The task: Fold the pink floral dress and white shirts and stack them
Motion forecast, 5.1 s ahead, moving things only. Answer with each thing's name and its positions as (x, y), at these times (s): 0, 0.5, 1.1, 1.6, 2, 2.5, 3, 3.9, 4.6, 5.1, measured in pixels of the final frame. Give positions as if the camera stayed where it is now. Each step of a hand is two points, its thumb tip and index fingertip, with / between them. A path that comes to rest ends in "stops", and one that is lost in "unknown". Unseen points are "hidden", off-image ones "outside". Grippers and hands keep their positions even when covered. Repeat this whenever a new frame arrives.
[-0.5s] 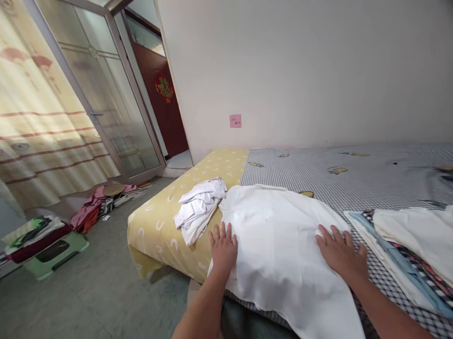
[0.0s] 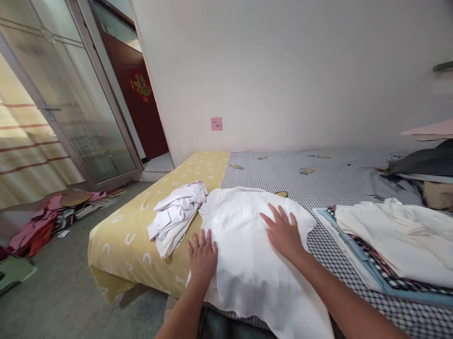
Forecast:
white short-sleeved shirt: (255, 250) (256, 249) (251, 239) (255, 237) (251, 238) (254, 237) (252, 236) (260, 239) (265, 252) (270, 257)
left hand: (211, 244)/(209, 231) (212, 246)/(210, 232) (202, 213)/(195, 215) (223, 203)/(221, 197) (203, 209)/(196, 214) (228, 213)/(231, 204) (208, 208)/(205, 209) (238, 228)/(246, 216) (192, 287)/(182, 280) (220, 333)/(235, 324)
right hand: (270, 227)/(260, 215) (281, 236)/(280, 226) (280, 235)/(280, 225) (281, 234)/(279, 225) (281, 234)/(280, 225) (281, 235)/(280, 226) (282, 234)/(281, 225) stops

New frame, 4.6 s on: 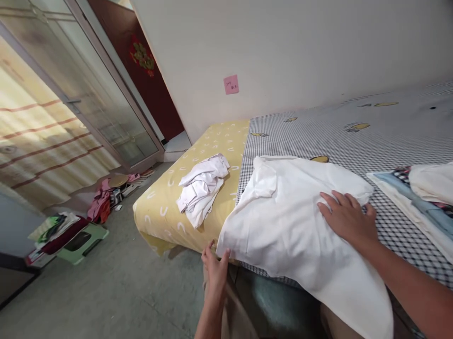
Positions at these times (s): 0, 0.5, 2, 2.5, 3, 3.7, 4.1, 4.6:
white short-sleeved shirt: (297, 221) (304, 226) (295, 227) (291, 217) (294, 233) (307, 235) (307, 232) (309, 231)
left hand: (223, 250)/(213, 244) (253, 288)/(267, 283) unknown
right hand: (320, 202)/(320, 195) (320, 202)/(320, 195) (299, 180)/(298, 179) (279, 183)/(273, 174) (284, 200)/(278, 204) (263, 271)/(260, 256) (265, 276)/(268, 275) (270, 276)/(266, 270)

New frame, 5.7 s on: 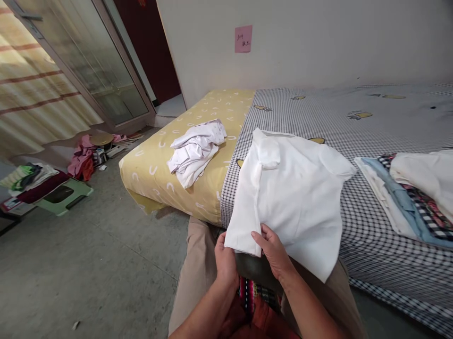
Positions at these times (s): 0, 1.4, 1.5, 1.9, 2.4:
left hand: (237, 239)/(235, 235) (244, 246)/(238, 238) (245, 252)/(237, 236) (240, 242)/(241, 240) (244, 243)/(240, 235)

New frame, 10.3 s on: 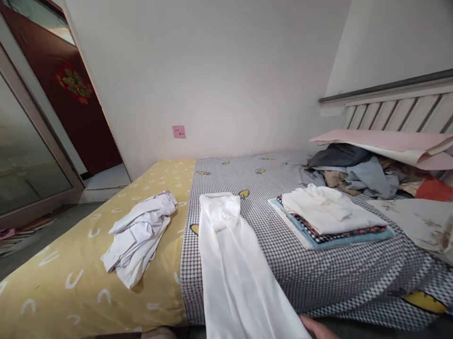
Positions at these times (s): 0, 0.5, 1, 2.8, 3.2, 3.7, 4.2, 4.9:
white short-sleeved shirt: hidden (230, 256) (233, 240) (222, 249) (231, 252) (239, 263) stops

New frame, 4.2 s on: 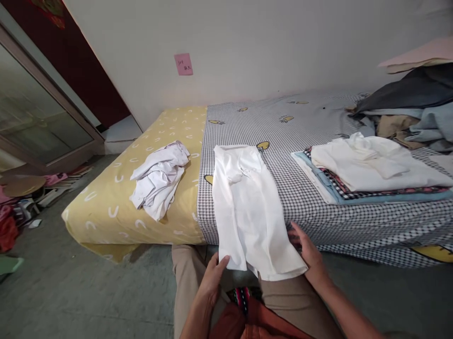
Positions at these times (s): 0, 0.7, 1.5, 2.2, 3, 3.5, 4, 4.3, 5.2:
white short-sleeved shirt: (249, 207) (250, 207) (249, 205) (249, 206) (249, 205) (257, 226) (259, 204) (240, 188) (237, 189)
right hand: (289, 246)/(288, 223) (287, 246)/(276, 229) (287, 245)/(276, 236) (287, 243)/(276, 231) (285, 245)/(275, 239) (300, 258)/(291, 251) (284, 193)/(280, 199) (260, 164)/(260, 165) (241, 191)/(239, 179)

